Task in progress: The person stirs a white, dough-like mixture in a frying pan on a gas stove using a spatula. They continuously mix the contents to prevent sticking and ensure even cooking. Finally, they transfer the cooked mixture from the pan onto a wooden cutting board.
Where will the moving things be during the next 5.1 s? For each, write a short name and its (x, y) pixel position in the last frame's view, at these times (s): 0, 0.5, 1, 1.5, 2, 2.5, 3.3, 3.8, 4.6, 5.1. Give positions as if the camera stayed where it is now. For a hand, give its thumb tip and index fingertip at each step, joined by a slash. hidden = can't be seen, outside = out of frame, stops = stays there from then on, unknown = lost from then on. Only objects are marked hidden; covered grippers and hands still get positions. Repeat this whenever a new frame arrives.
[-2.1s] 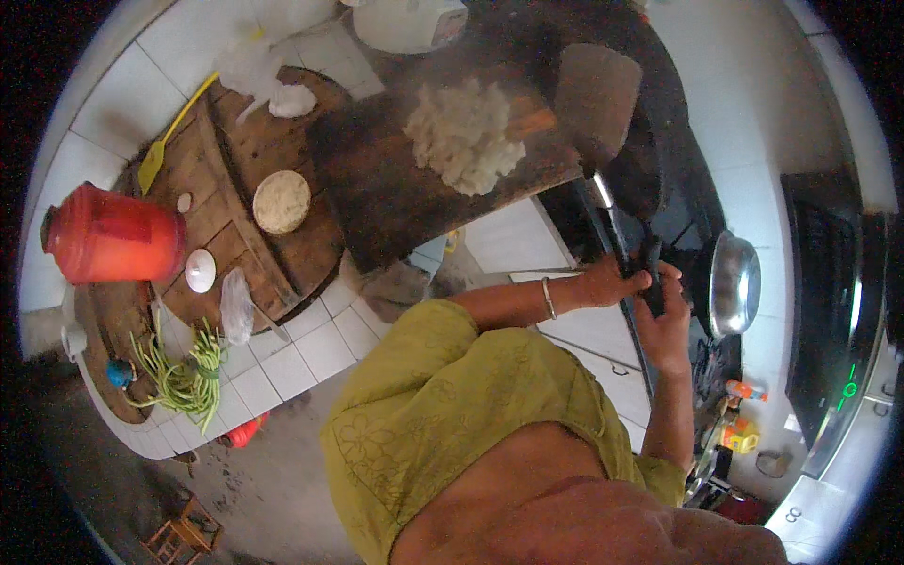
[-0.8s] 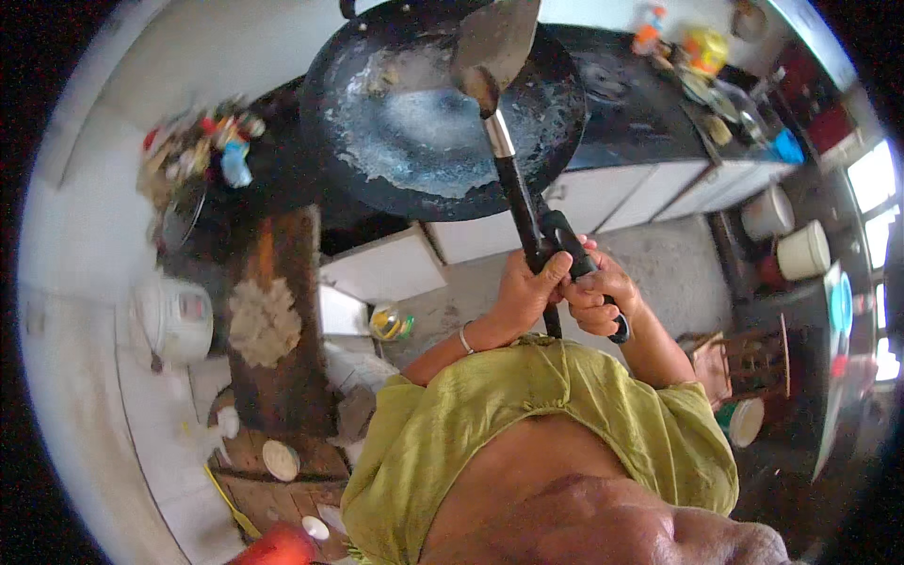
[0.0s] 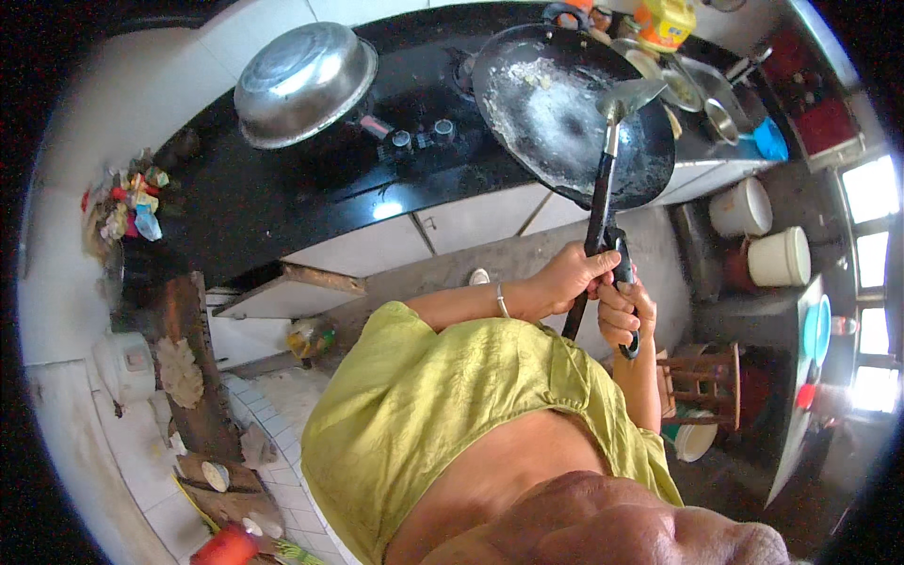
black wok: (571, 117) (558, 81) (543, 78) (551, 73) (551, 73) (534, 80) (532, 77) (536, 78) (533, 78) (529, 68)
metal spatula with black handle: (607, 160) (596, 107) (579, 103) (580, 87) (612, 63) (592, 72) (550, 56) (602, 36) (587, 60) (561, 36)
left hand: (618, 254)/(610, 272) (624, 154)/(626, 167) (609, 141)/(614, 151) (610, 132)/(603, 134) (611, 126)/(616, 144) (630, 150)/(626, 149) (621, 154)/(615, 153) (618, 151)/(614, 149) (619, 151)/(614, 149) (605, 160)/(599, 159)
right hand: (627, 282)/(617, 277) (639, 169)/(633, 167) (628, 144)/(623, 150) (618, 117)/(601, 95) (599, 65)/(597, 59) (596, 61)/(587, 67) (568, 49)/(556, 50) (627, 33)/(615, 33) (595, 52)/(590, 57) (596, 41)/(588, 41)

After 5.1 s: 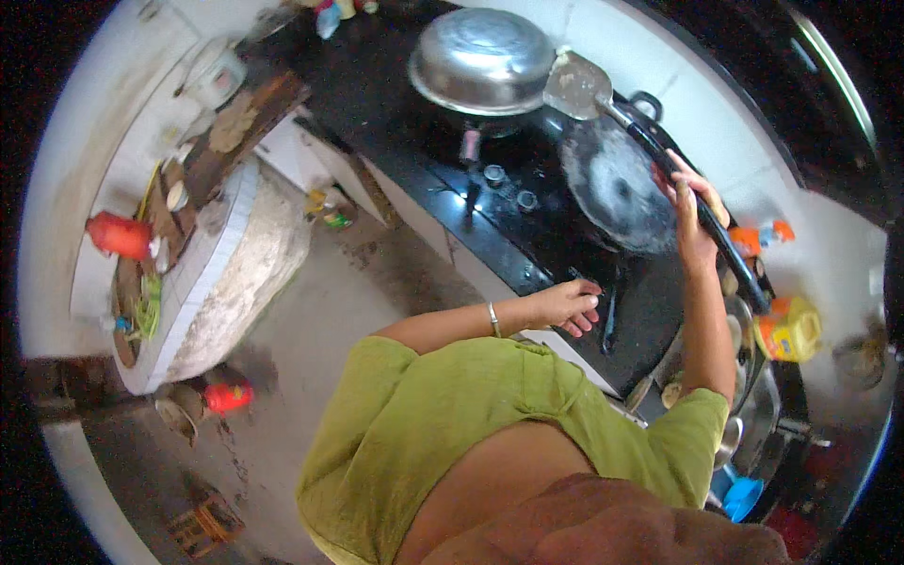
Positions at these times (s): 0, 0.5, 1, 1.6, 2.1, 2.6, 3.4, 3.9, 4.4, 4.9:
metal spatula with black handle: (650, 145) (321, 97) (238, 121) (239, 116) (222, 100) (230, 104) (282, 77) (276, 78) (234, 89) (214, 84)
left hand: (594, 300)/(600, 296) (381, 244)/(394, 234) (246, 255)/(254, 245) (220, 213)/(229, 207) (210, 206)/(220, 201) (207, 200)/(217, 196) stops
right hand: (682, 181)/(676, 175) (353, 117)/(336, 116) (249, 135)/(238, 129) (251, 131)/(244, 131) (227, 92)/(229, 91) (232, 87)/(237, 94) (304, 35)/(295, 46) (293, 52)/(290, 58) (238, 70)/(238, 75) (212, 67)/(217, 72)

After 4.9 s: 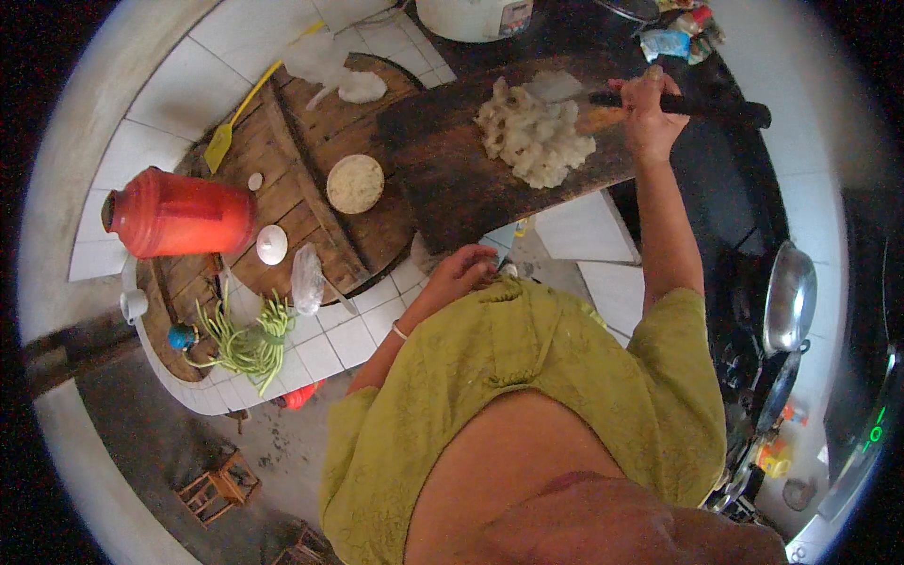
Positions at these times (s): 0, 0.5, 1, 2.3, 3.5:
metal spatula with black handle: (629, 100) (605, 71) (621, 94) (649, 200) (632, 522)
left hand: (484, 265)/(492, 254) (481, 266)/(489, 255) (476, 275)/(485, 262) (505, 300)/(517, 292) (616, 541)/(627, 536)
right hand: (650, 68)/(647, 86) (590, 43)/(592, 61) (655, 63)/(648, 82) (695, 256)/(686, 262) (608, 540)/(604, 542)

